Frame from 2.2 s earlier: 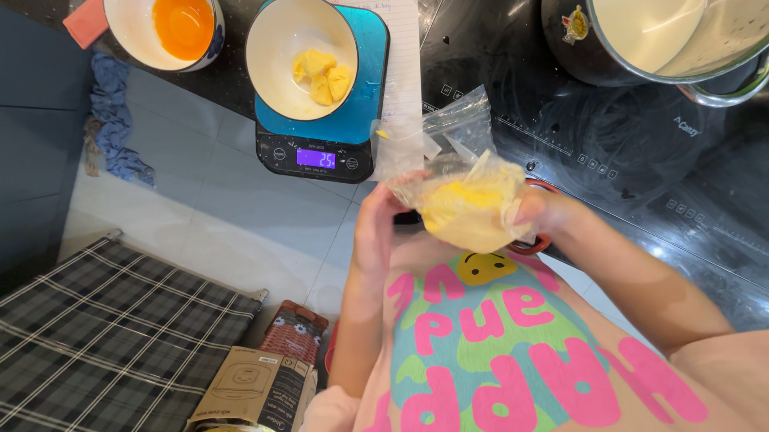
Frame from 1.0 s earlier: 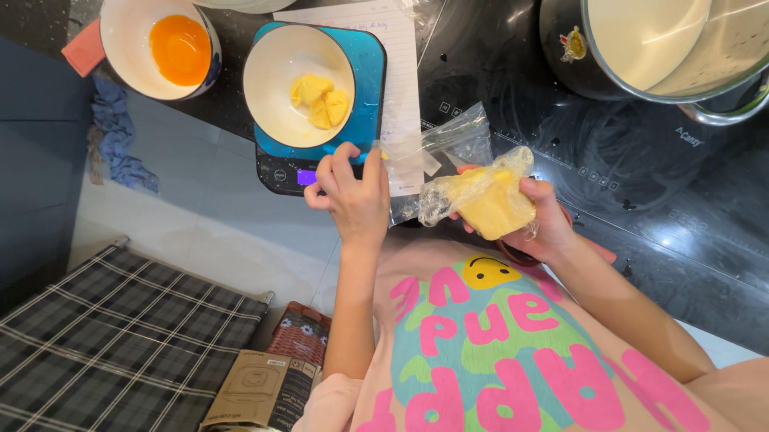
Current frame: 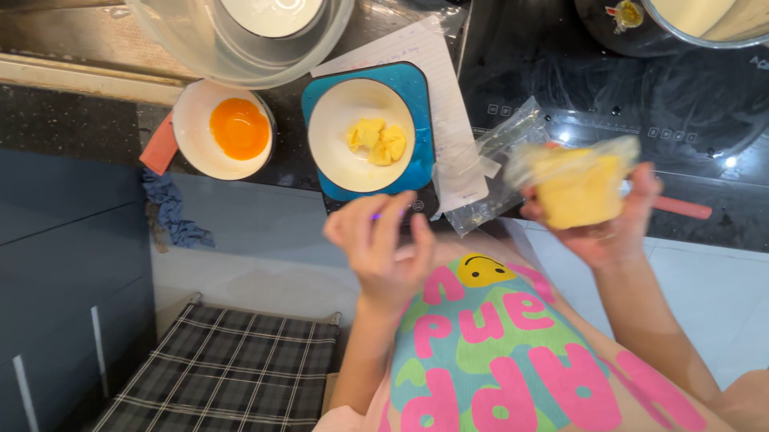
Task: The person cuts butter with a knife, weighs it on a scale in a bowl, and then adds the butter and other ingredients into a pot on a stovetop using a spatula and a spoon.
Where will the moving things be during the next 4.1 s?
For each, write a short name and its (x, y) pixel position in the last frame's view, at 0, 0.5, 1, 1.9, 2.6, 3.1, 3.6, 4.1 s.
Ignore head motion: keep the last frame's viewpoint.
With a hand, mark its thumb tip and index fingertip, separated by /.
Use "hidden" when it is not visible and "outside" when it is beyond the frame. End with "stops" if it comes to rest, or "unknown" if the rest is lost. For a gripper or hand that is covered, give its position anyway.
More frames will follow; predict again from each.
butter block in cling wrap: (579, 186) (654, 170) (648, 162) (603, 135) (647, 114) (606, 152) (601, 174) (562, 232)
clear plastic zip bag: (495, 168) (495, 168) (525, 171) (558, 195) (566, 182) (536, 186) (552, 210) (549, 253)
left hand: (419, 218)/(408, 197) (489, 161)/(484, 122) (476, 169)/(482, 140) (549, 193)/(565, 165) (544, 202)/(555, 201) (532, 209)/(560, 199) (556, 227)/(576, 220) (564, 270)/(572, 277)
right hand: (644, 171)/(552, 156) (690, 183)/(621, 148) (674, 178)/(599, 156) (648, 125)/(584, 109) (664, 143)/(634, 95) (603, 184)/(604, 127) (606, 213)/(596, 160) (577, 262)/(562, 219)

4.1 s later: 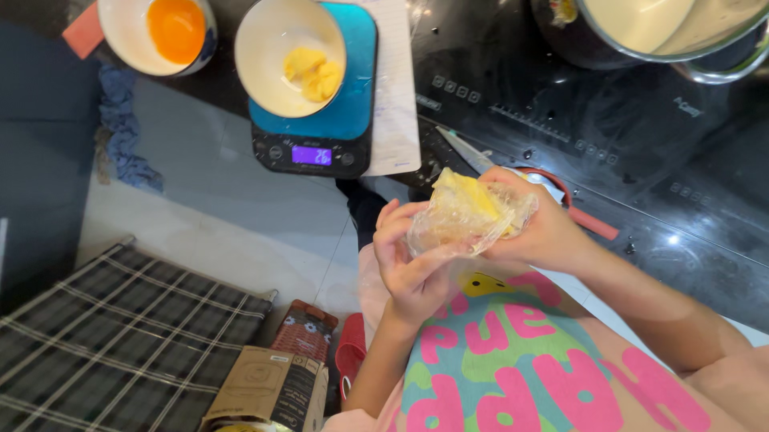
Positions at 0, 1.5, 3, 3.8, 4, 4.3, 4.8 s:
butter block in cling wrap: (469, 210) outside outside outside outside outside hidden
clear plastic zip bag: (454, 230) outside outside outside outside outside hidden
left hand: (463, 248)/(464, 251) outside outside outside outside outside outside
right hand: (477, 244)/(474, 201) outside outside outside outside outside outside

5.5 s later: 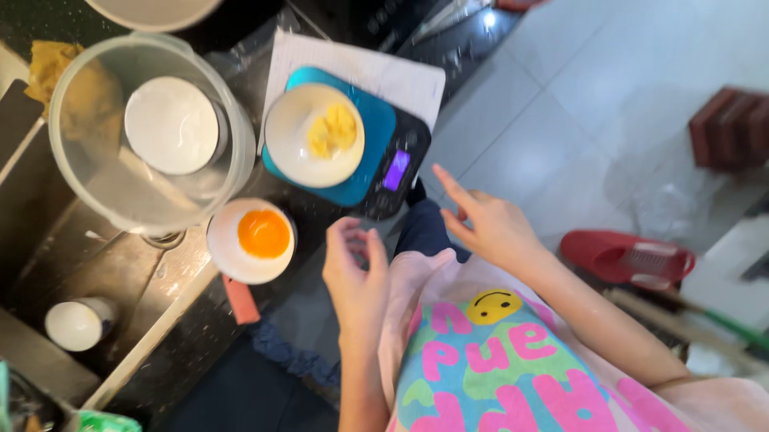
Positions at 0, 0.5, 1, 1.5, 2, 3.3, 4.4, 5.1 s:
small white bowl with dark rim and blue flower: (314, 136) (314, 136) (314, 136) (317, 135) (384, 36) outside outside outside
butter chunks: (332, 131) (332, 131) (332, 131) (334, 132) (400, 49) (384, 8) outside outside
left hand: (376, 235)/(361, 222) (341, 204)/(323, 203) (352, 192)/(322, 196) (344, 178)/(306, 180) (387, 112)/(344, 98) (383, 68)/(333, 68) (401, 51)/(350, 49) outside
right hand: (445, 217)/(439, 165) (441, 188)/(412, 140) (449, 179)/(414, 138) (445, 169)/(414, 139) outside (458, 30)/outside (464, 14)/outside outside

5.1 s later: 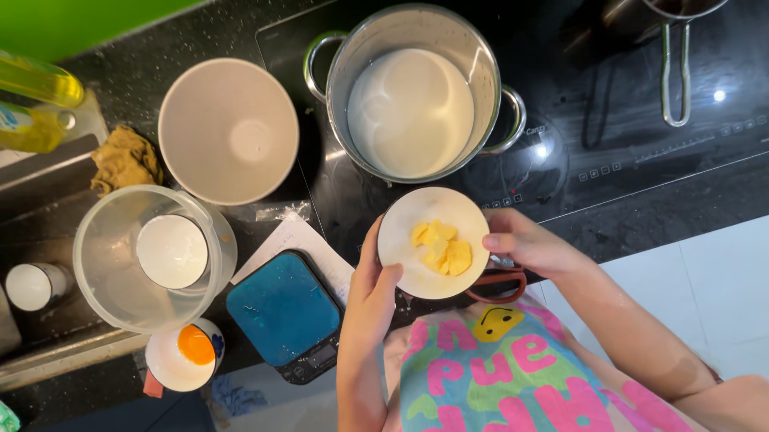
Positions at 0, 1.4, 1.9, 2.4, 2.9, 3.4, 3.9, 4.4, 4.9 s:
small white bowl with dark rim and blue flower: (434, 242) (414, 112) (417, 125) (421, 121) (429, 111) (383, 238) (377, 258) (394, 192) (406, 120)
butter chunks: (441, 247) hidden hidden hidden hidden (431, 147) stops
knife with coral handle: (517, 258) (517, 258) (517, 258) (517, 258) (517, 258) (517, 258) (523, 254) (533, 199) (472, 127)
left hand: (396, 266)/(389, 215) (383, 128)/(391, 92) (384, 139)/(391, 90) (391, 129)/(400, 82) (404, 102)/(400, 69) (336, 227)/(351, 217) (330, 254)/(347, 241) (349, 202)/(346, 163) (372, 123)/(369, 76)
right hand: (487, 237)/(459, 238) (433, 144)/(432, 109) (437, 154)/(416, 92) (445, 156)/(423, 90) (452, 95)/(434, 68) (508, 203)/(495, 186) (559, 267)/(554, 251) (572, 217)/(568, 197) (502, 140)/(495, 122)

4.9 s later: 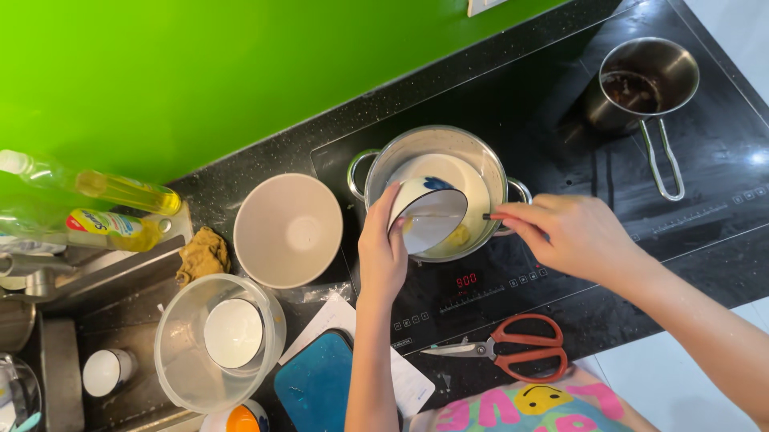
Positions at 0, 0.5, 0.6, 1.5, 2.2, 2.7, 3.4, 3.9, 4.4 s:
small white bowl with dark rim and blue flower: (427, 214) (448, 196) (451, 196) (442, 195) (414, 362) outside outside outside outside
knife with coral handle: (481, 216) (494, 197) (492, 199) (503, 216) (489, 301) outside outside outside outside
left hand: (399, 217)/(394, 183) (434, 209)/(435, 171) (436, 210)/(439, 171) (423, 212)/(435, 178) (377, 380)/(379, 339) outside outside outside outside
right hand: (510, 224)/(501, 211) (521, 209)/(512, 195) (520, 210)/(509, 195) (539, 225)/(532, 211) (539, 284)/(525, 287) outside outside outside outside

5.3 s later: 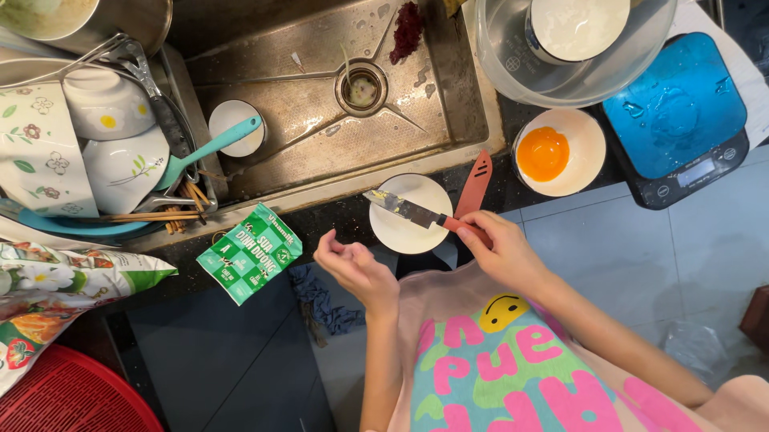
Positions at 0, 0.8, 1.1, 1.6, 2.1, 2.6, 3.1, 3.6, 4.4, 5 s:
left hand: (354, 244)/(335, 229) (536, 282)/(505, 257) (701, 212)/(688, 191) (756, 101)/(753, 83) outside outside (759, 171)/(742, 170) (523, 372)/(511, 379) (271, 336)/(256, 341) (201, 295)/(186, 294)
right hand: (461, 231)/(461, 223) (599, 254)/(612, 238) (768, 214)/outside outside outside outside outside (609, 378)/(594, 369) (302, 335)/(299, 330) (279, 153)/(292, 137)

